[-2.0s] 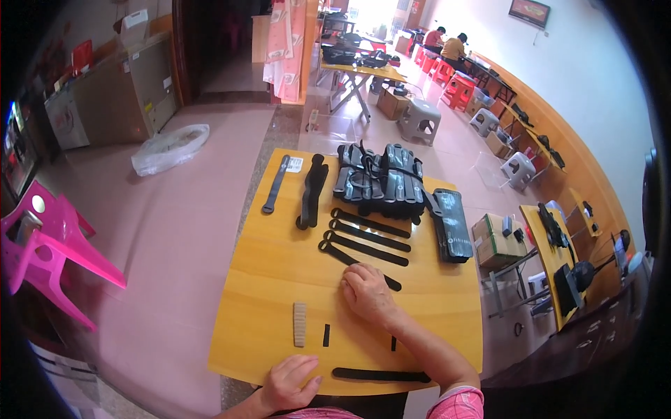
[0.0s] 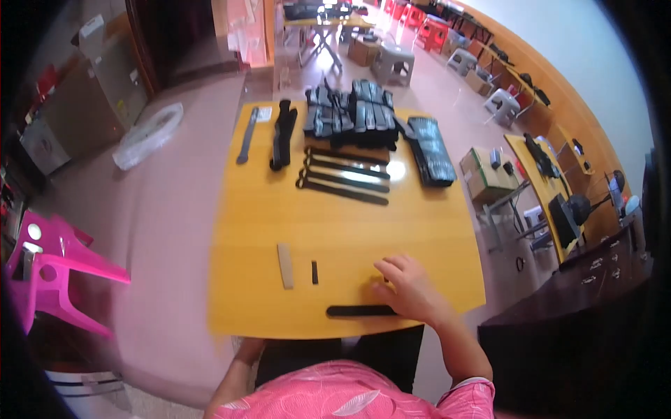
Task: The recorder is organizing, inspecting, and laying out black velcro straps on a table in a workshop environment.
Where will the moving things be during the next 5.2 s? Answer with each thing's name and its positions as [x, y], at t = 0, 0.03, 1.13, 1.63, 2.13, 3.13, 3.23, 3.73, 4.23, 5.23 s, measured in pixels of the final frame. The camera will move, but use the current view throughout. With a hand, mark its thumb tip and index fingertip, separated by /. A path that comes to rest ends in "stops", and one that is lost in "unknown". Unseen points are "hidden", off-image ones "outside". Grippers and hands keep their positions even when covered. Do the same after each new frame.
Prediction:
black velcro strap stack with logo: [367, 310] [367, 310] [339, 351] [329, 378] [381, 382] [367, 376] stops
left hand: [271, 324]/[271, 318] [269, 328]/[270, 322] [313, 317]/[318, 316] [361, 392]/[364, 370] [373, 382]/[378, 370] [366, 385]/[369, 369] [366, 385]/[368, 368] [365, 382]/[366, 367] stops
right hand: [379, 285]/[379, 264] [382, 298]/[380, 276] [359, 374]/[352, 372] [375, 376]/[367, 372] [399, 381]/[392, 379] [370, 376]/[366, 381] [370, 375]/[367, 380] [369, 376]/[367, 381] [372, 376]/[372, 377] [366, 376]/[365, 377]

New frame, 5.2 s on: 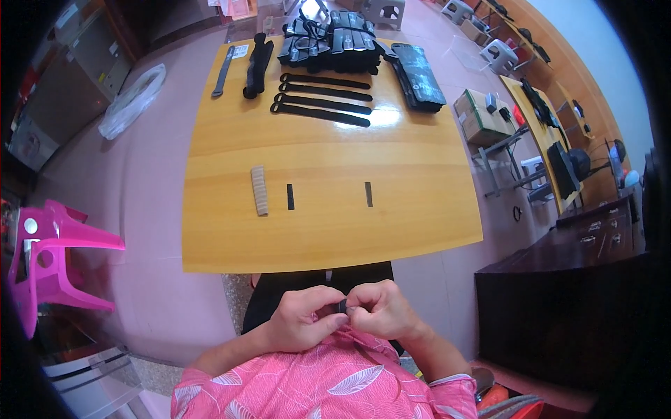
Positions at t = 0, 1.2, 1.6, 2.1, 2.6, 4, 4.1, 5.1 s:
black velcro strap stack with logo: [339, 307] [347, 304] [343, 307] [345, 311] [390, 274] [357, 237] stops
black velcro strap with ring: hidden hidden hidden hidden [481, 283] [352, 290] [350, 291] [342, 305]
left hand: [344, 320]/[344, 305] [319, 291]/[329, 284] [344, 320]/[334, 317] [344, 323]/[341, 327] [344, 272]/[347, 280] [352, 314]/[359, 305] [350, 312]/[357, 305] [340, 327]/[344, 319]
right hand: [349, 314]/[348, 316] [365, 306]/[366, 309] [353, 318]/[356, 322] [345, 333]/[373, 324] [538, 282]/[525, 295] [354, 304]/[364, 306] [356, 301]/[363, 303] [348, 305]/[345, 308]

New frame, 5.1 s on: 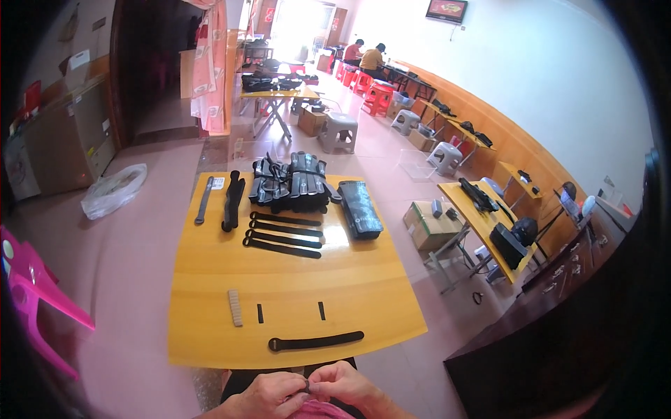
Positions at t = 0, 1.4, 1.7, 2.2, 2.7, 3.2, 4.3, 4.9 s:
left hand: [306, 400]/[307, 393] [303, 393]/[307, 385] [305, 391]/[306, 386] [296, 383]/[293, 377] [295, 388]/[299, 381] [296, 391]/[299, 384] [291, 378]/[294, 377] [293, 383]/[296, 384]

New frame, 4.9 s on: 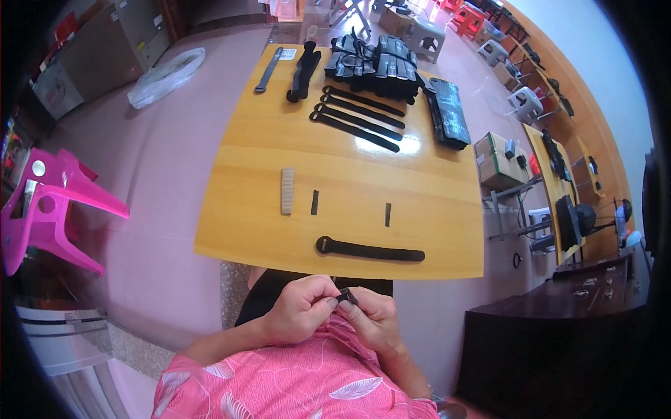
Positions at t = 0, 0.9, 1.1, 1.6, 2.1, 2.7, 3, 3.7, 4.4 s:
black velcro strap stack with logo: [370, 251] [370, 251] [370, 251] [370, 251] [370, 251] [370, 251] [370, 251] [346, 267] [341, 285]
black velcro strap with ring: [346, 297] [351, 300] [357, 271] [351, 169] [352, 155] [348, 155] [350, 149] stops
black velcro strap with ring: hidden [383, 296] [450, 289] [538, 296] [534, 293] [436, 193] [419, 123] [434, 154] [434, 154]
left hand: [334, 300]/[337, 303] [339, 301]/[346, 291] [323, 259]/[334, 253] [321, 149]/[322, 147] [330, 148]/[320, 130] [328, 144]/[311, 114] [333, 239]/[331, 216] [329, 268]/[335, 251] [309, 247]/[308, 233]
right hand: [341, 307]/[341, 304] [399, 296]/[394, 302] [498, 291]/[490, 304] [548, 323]/[540, 324] [533, 287]/[530, 293] [426, 143]/[428, 141] [417, 130]/[421, 132] [355, 285]/[359, 267] [372, 304]/[370, 282]

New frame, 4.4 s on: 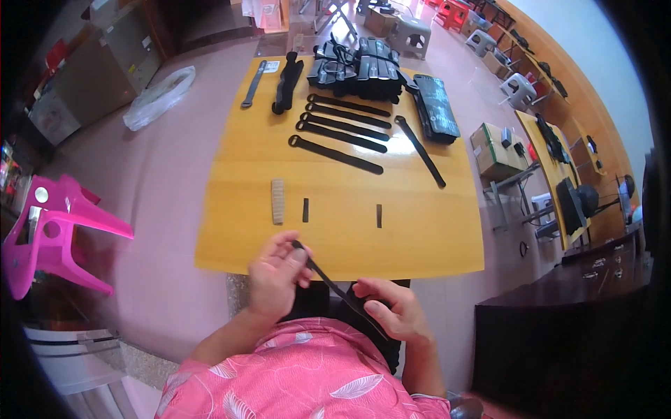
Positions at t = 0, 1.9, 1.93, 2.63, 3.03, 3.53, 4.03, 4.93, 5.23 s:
black velcro strap stack with logo: [335, 289] [356, 320] [356, 320] [338, 303] [337, 303] [340, 303] [345, 302] [340, 304] [352, 320]
left hand: [300, 255]/[299, 241] [360, 329]/[350, 322] [359, 330]/[350, 323] [332, 322]/[335, 314] [328, 325]/[332, 315] [329, 325]/[334, 316] [336, 327]/[340, 317] [339, 322]/[342, 321] [339, 318]/[337, 317]
right hand: [368, 306]/[364, 284] [369, 330]/[367, 332] [368, 330]/[366, 333] [347, 324]/[348, 326] [341, 326]/[343, 326] [343, 326]/[346, 326] [348, 326]/[351, 327] [347, 329]/[363, 336] [362, 328]/[368, 336]

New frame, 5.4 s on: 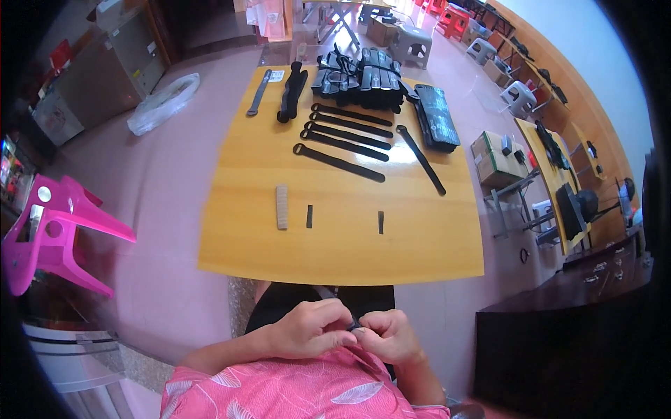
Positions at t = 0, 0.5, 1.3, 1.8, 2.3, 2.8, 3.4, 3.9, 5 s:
black velcro strap stack with logo: [351, 321] [402, 316] [444, 287] [433, 277] [429, 279] [432, 280] [410, 322] [364, 323] [346, 320]
black velcro strap with ring: hidden [292, 262] [227, 182] [228, 134] [246, 173] [252, 156] [257, 135] stops
left hand: [353, 342]/[349, 326] [236, 222]/[237, 231] [203, 201]/[202, 196] [218, 148]/[218, 148] [229, 205]/[233, 209] [243, 188]/[244, 179] [269, 178]/[268, 164] [361, 328]/[369, 316] [348, 324]/[345, 320]
right hand: [356, 334]/[368, 342] [456, 347]/[461, 343] [486, 326]/[478, 337] [476, 317]/[469, 328] [472, 319]/[464, 327] [479, 324]/[469, 333] [472, 358]/[471, 359] [377, 324]/[375, 333] [357, 329]/[357, 335]

